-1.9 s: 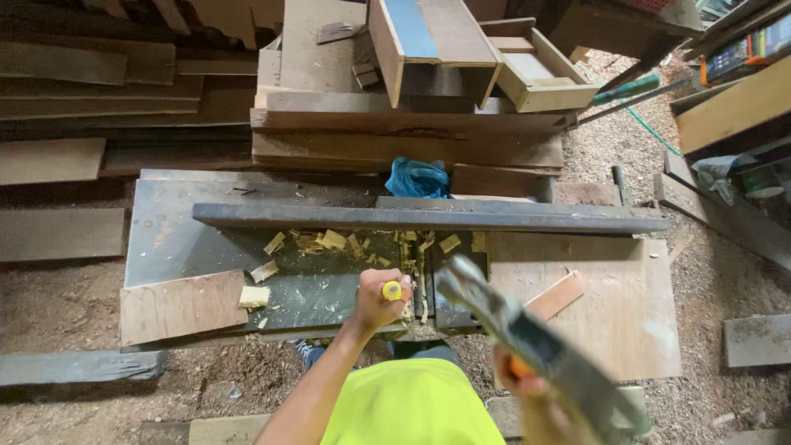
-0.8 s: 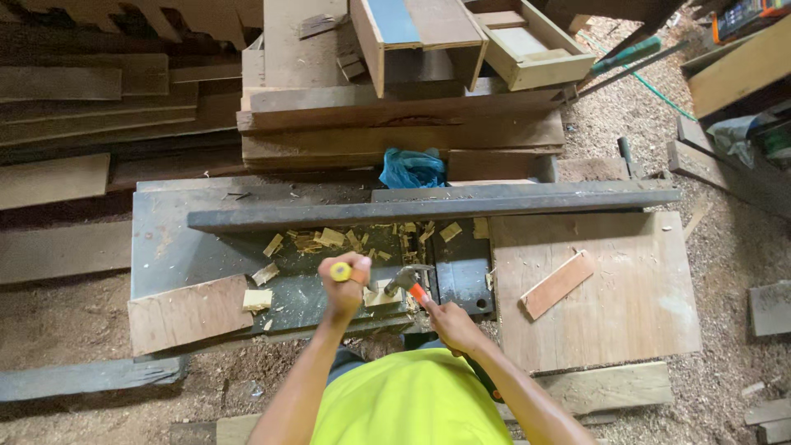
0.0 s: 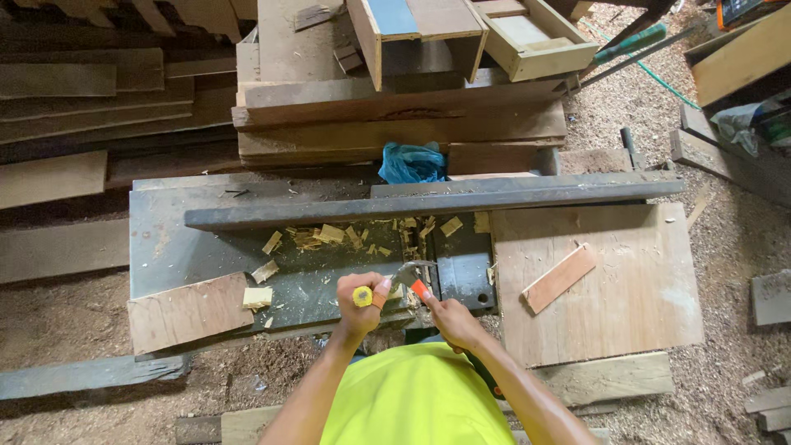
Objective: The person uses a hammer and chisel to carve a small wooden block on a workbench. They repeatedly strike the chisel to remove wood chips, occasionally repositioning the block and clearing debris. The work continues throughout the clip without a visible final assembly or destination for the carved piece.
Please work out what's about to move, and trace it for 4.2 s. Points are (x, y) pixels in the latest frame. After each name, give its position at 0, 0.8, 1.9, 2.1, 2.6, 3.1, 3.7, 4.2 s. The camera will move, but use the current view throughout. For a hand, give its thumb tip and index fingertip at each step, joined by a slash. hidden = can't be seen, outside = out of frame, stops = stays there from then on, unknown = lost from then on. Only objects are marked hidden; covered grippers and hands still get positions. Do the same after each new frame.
claw hammer with orange handle: (421, 290) (549, 289) (537, 365) (466, 338) (440, 277) (423, 292) (415, 292) (420, 271)
chisel with yellow handle: (362, 297) (382, 297) (397, 293) (409, 296) (386, 291) (352, 294) (349, 312) (353, 322)
left hand: (387, 279)/(382, 293) (402, 281)/(393, 298) (415, 285)/(401, 295) (417, 294)/(417, 294) (407, 280)/(397, 294) (380, 281)/(379, 290) (377, 292)/(370, 305) (380, 304)/(373, 317)
right hand: (426, 293)/(445, 321) (528, 304)/(509, 334) (509, 365)/(495, 339) (456, 350)/(454, 342) (448, 291)/(457, 325) (428, 296)/(441, 329) (421, 296)/(435, 327) (424, 277)/(430, 308)

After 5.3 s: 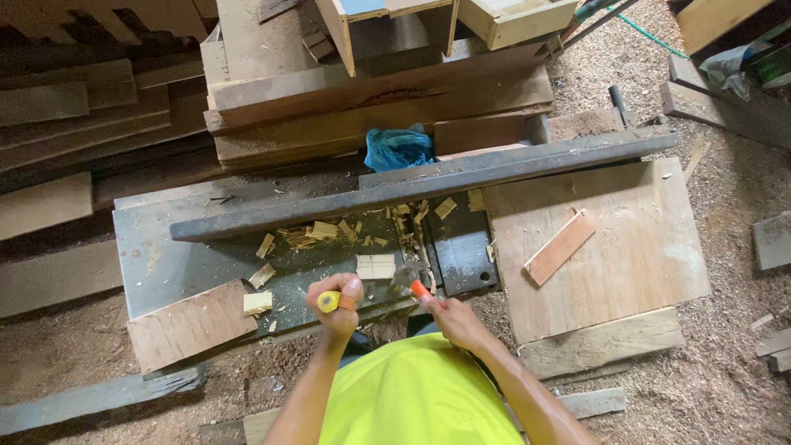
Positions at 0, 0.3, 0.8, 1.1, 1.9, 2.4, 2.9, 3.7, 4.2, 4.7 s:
claw hammer with orange handle: (419, 289) (421, 285) (419, 289) (420, 288) (418, 289) (416, 289) (427, 277) (422, 300) (423, 323) (407, 325)
chisel with yellow handle: (329, 302) (323, 298) (345, 286) (353, 283) (357, 280) (350, 276) (359, 275) (376, 263) (375, 270) (384, 262)
left hand: (354, 279)/(349, 299) (349, 275)/(344, 295) (370, 266)/(364, 280) (376, 264)/(371, 278) (379, 260)/(375, 273) (373, 256)/(367, 273) (383, 259)/(379, 271) (399, 258)/(386, 270) (396, 258)/(380, 276) (401, 251)/(386, 269)
right hand: (425, 297)/(438, 323) (428, 293)/(435, 316) (427, 301)/(432, 319) (427, 297)/(439, 323) (426, 299)/(437, 323) (424, 301)/(432, 318) (433, 291)/(437, 313) (425, 328)/(439, 333) (422, 336)/(446, 346) (413, 347)/(432, 341)

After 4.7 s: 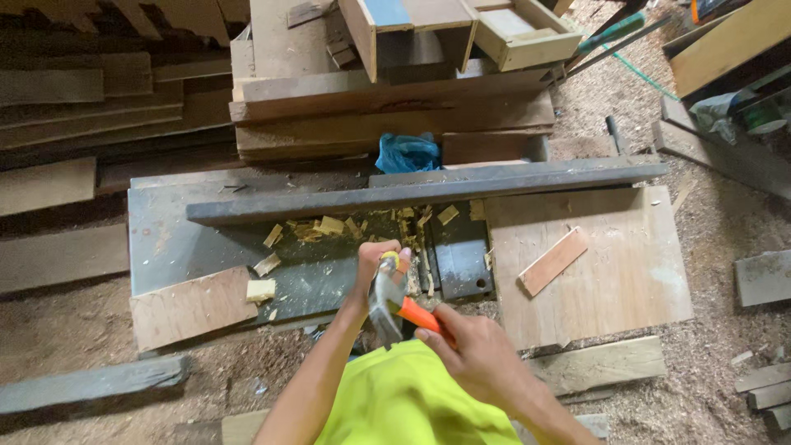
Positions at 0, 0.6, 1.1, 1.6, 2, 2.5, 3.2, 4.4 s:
claw hammer with orange handle: (414, 313) (440, 299) stops
chisel with yellow handle: (391, 258) (385, 269) (385, 273) (383, 272) (384, 274) stops
left hand: (408, 249)/(392, 265) (405, 264)/(403, 270) (403, 271)/(404, 271) (406, 267)/(397, 274) (405, 270)/(396, 275) stops
right hand: (419, 332)/(436, 330) (441, 311)/(448, 310) (438, 315)/(449, 318) stops

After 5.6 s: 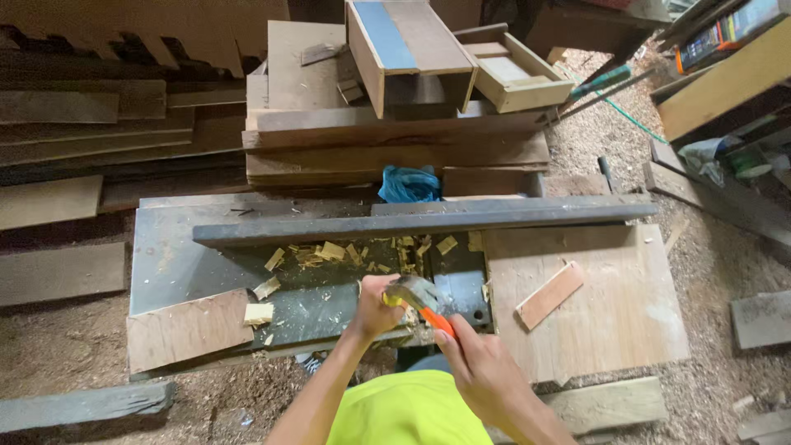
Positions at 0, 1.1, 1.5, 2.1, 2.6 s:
right hand: (441, 337)/(449, 341) (440, 333)/(452, 341) (443, 331)/(451, 337) (444, 342)/(455, 344) (451, 354)/(453, 340)

